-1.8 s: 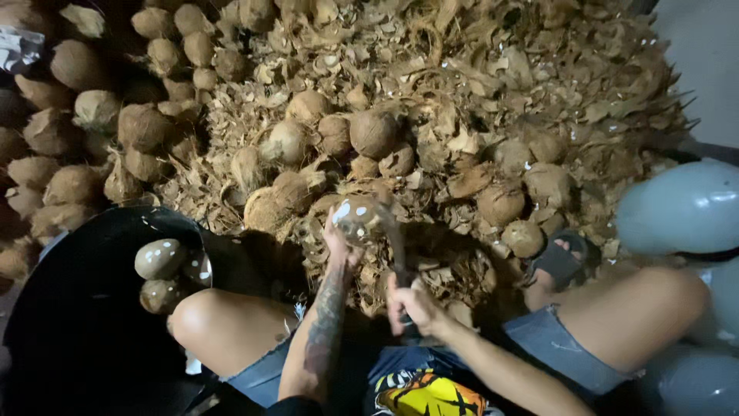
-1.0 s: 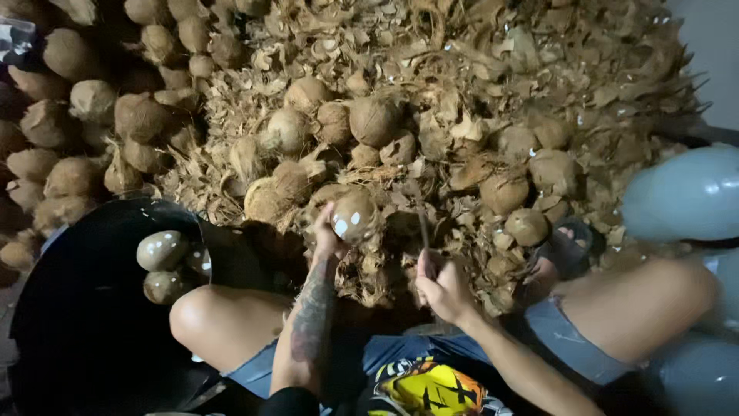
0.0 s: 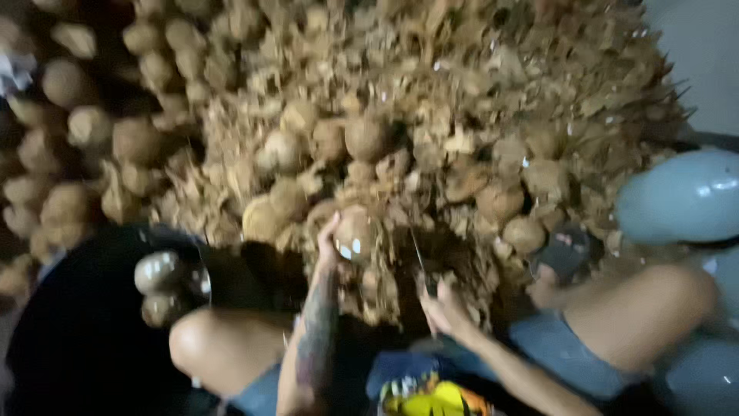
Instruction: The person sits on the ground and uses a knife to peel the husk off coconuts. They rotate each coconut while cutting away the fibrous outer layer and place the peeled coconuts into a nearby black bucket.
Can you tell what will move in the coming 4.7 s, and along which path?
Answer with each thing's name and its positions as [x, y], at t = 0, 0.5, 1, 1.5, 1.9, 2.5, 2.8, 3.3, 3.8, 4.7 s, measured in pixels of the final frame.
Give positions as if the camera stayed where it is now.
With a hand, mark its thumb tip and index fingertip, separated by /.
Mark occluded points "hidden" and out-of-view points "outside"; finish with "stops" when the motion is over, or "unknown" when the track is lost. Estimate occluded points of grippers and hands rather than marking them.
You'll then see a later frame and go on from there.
peeled coconut with white patches: [356, 235] [367, 252] [361, 238] [366, 243] [358, 236] [366, 241] [367, 245] [369, 248] [371, 253] [373, 259]
large curved knife with black handle: [421, 266] [405, 287] [474, 318] [447, 243] [424, 282] [421, 264] [400, 277] [494, 357] [475, 337] [435, 268]
left hand: [343, 220]/[363, 219] [363, 230]/[367, 226] [346, 220]/[361, 221] [348, 225]/[365, 226] [336, 225]/[352, 220] [354, 223]/[370, 229] [358, 224]/[376, 231] [355, 230]/[373, 232] stops
right hand: [424, 303]/[434, 328] [423, 316]/[432, 325] [440, 309]/[443, 317] [431, 313]/[434, 322] [415, 309]/[425, 332] [431, 315]/[441, 336] [423, 307]/[427, 313] [429, 318]/[428, 315] [427, 309]/[441, 317] [435, 321]/[445, 336]

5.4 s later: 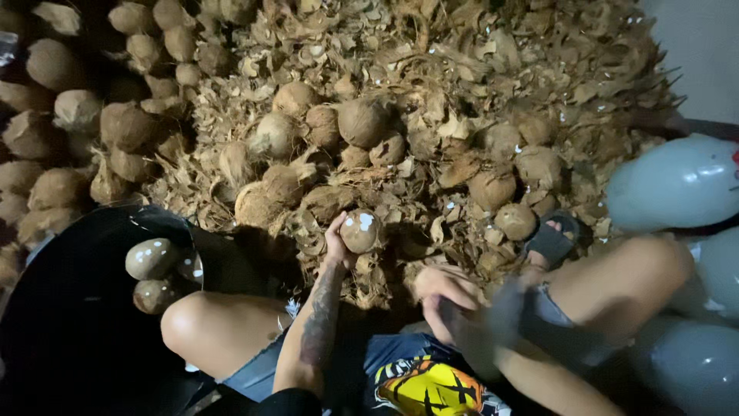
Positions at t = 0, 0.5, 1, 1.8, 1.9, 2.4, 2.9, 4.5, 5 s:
peeled coconut with white patches: [360, 231] [355, 226] [362, 229] [357, 229] [356, 220] [356, 220] [363, 230] [360, 215] [365, 219]
large curved knife with black handle: [491, 324] [492, 299] [437, 237] [412, 278] [404, 257] [428, 257] [427, 265] [507, 341] [405, 266]
left hand: [346, 214]/[359, 217] [341, 207]/[356, 206] [347, 211]/[364, 213] [338, 212]/[353, 207] [334, 213]/[357, 209] [335, 209]/[350, 206] [344, 205]/[360, 211] [345, 203]/[358, 201] [354, 215]/[361, 197]
right hand: [410, 289]/[421, 289] [412, 294]/[421, 302] [420, 279]/[441, 289] [408, 292]/[418, 295] [415, 300]/[429, 318] [424, 300]/[428, 315] [423, 294]/[433, 292] [454, 310]/[449, 329] [408, 311]/[417, 323]

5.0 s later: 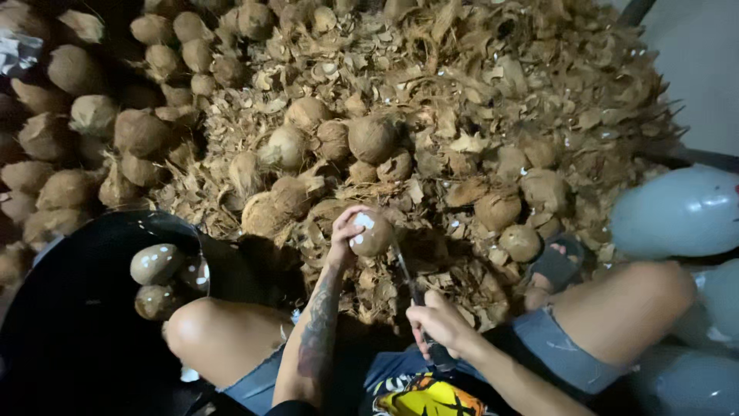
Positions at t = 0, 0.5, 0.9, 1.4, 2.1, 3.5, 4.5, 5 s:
peeled coconut with white patches: [371, 233] [368, 241] [371, 237] [352, 231] [363, 236] [356, 236] [356, 216] [208, 213]
large curved knife with black handle: [410, 283] [506, 378] [421, 273] [508, 251] [398, 268] [395, 264] [393, 247] [381, 235]
left hand: [360, 230]/[368, 211] [356, 223]/[372, 229] [350, 222]/[372, 221] [329, 221]/[346, 215] [346, 221]/[350, 224] [346, 214]/[363, 216] [335, 206]/[353, 204] [163, 214]/[188, 188]
right hand: [410, 329]/[419, 341] [432, 327]/[441, 333] [418, 327]/[424, 336] [445, 324]/[453, 325] [412, 323]/[416, 333] [404, 306]/[414, 309] [400, 292]/[406, 288] [383, 266]/[390, 279]

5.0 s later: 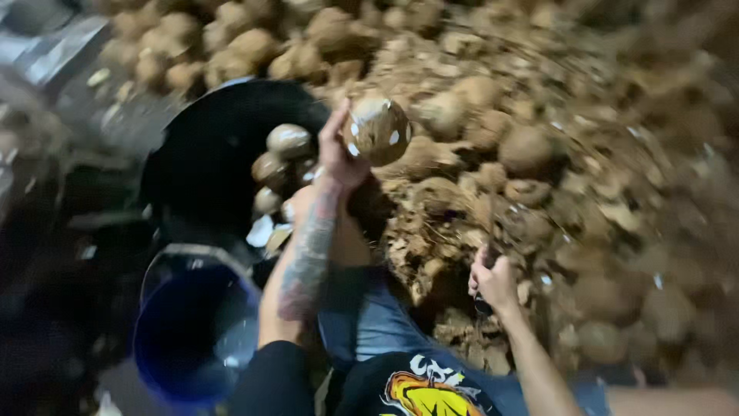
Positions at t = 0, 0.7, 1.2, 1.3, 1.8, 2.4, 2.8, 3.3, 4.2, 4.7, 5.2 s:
peeled coconut with white patches: [378, 131] [151, 364] [155, 372] [152, 366] [152, 368] [141, 360] [143, 359] [118, 235] [473, 222] stops
large curved knife with black handle: [491, 243] [267, 328] [237, 348] [256, 328] [244, 350] [243, 342] [247, 342] [314, 227] [497, 274] [512, 271] [489, 259]
left hand: [350, 110]/[375, 101] [127, 380]/[148, 334] [148, 374]/[155, 337] [149, 373]/[155, 337] [164, 377]/[159, 337] [166, 373]/[151, 334] [167, 368]/[154, 331] [68, 253]/[99, 207] [477, 202]/[482, 216] [462, 191]/[472, 203] [469, 203]/[472, 211]
right hand: [473, 270]/[472, 285] [291, 404]/[307, 384] [283, 383]/[283, 378] [279, 392]/[281, 385] [296, 369]/[296, 366] [298, 361]/[292, 362] [299, 362]/[290, 361] [320, 308]/[329, 303] [487, 313]/[494, 322] [492, 320]/[495, 333] [473, 301]/[478, 302]

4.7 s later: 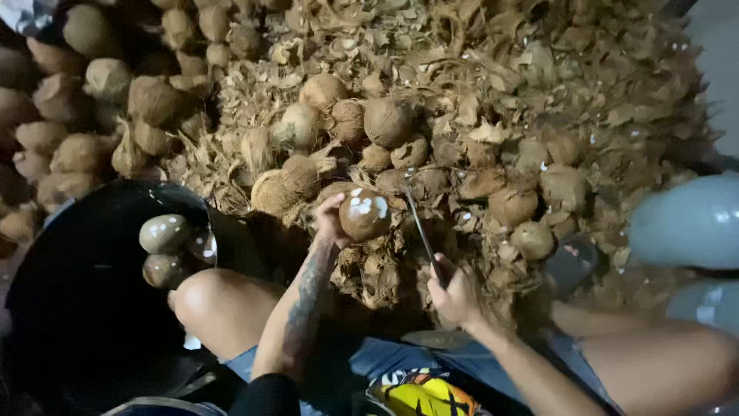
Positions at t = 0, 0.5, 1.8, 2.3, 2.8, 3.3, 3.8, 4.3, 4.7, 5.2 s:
peeled coconut with white patches: [365, 215] [369, 211] [367, 221] [370, 212] [373, 212] [369, 225] [368, 224] [356, 220] [363, 210] [349, 191]
large curved knife with black handle: [424, 235] [402, 235] [397, 256] [391, 252] [399, 248] [414, 293] [416, 241] [449, 193] [434, 182] hidden
left hand: [343, 191]/[361, 194] [356, 197]/[366, 201] [358, 197]/[374, 203] [357, 195]/[377, 201] [359, 192]/[378, 199] [362, 204]/[380, 206] [362, 202]/[381, 201] [353, 196]/[360, 202] [341, 185]/[358, 187] [236, 164]/[249, 158]
right hand: [430, 287]/[440, 295] [408, 280]/[413, 278] [416, 298]/[423, 278] [415, 294]/[425, 281] [417, 289]/[426, 274] [425, 285]/[431, 285] [425, 279]/[430, 267] [429, 225]/[444, 222] [397, 205]/[398, 195] [343, 193]/[352, 168]

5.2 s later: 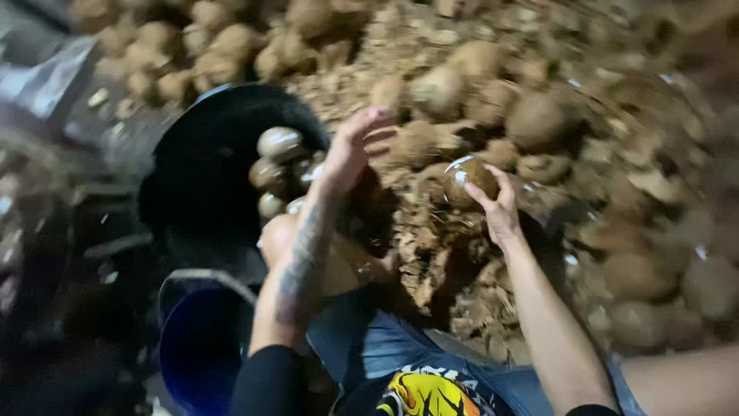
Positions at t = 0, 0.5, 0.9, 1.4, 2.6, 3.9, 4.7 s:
peeled coconut with white patches: [469, 184] [268, 149] [300, 157] [301, 154] hidden hidden hidden
large curved knife with black handle: hidden hidden hidden hidden [653, 245] outside outside
left hand: [377, 115]/[387, 112] [217, 183]/[220, 186] [235, 200]/[238, 201] [244, 153]/[247, 152] [484, 206]/[482, 193] [511, 220]/[499, 191] [513, 221]/[486, 191]
right hand: [463, 184]/[482, 162] [278, 180]/[262, 130] [296, 159]/[292, 142] [390, 152]/[386, 144] [607, 275]/[619, 277] outside [715, 312]/outside

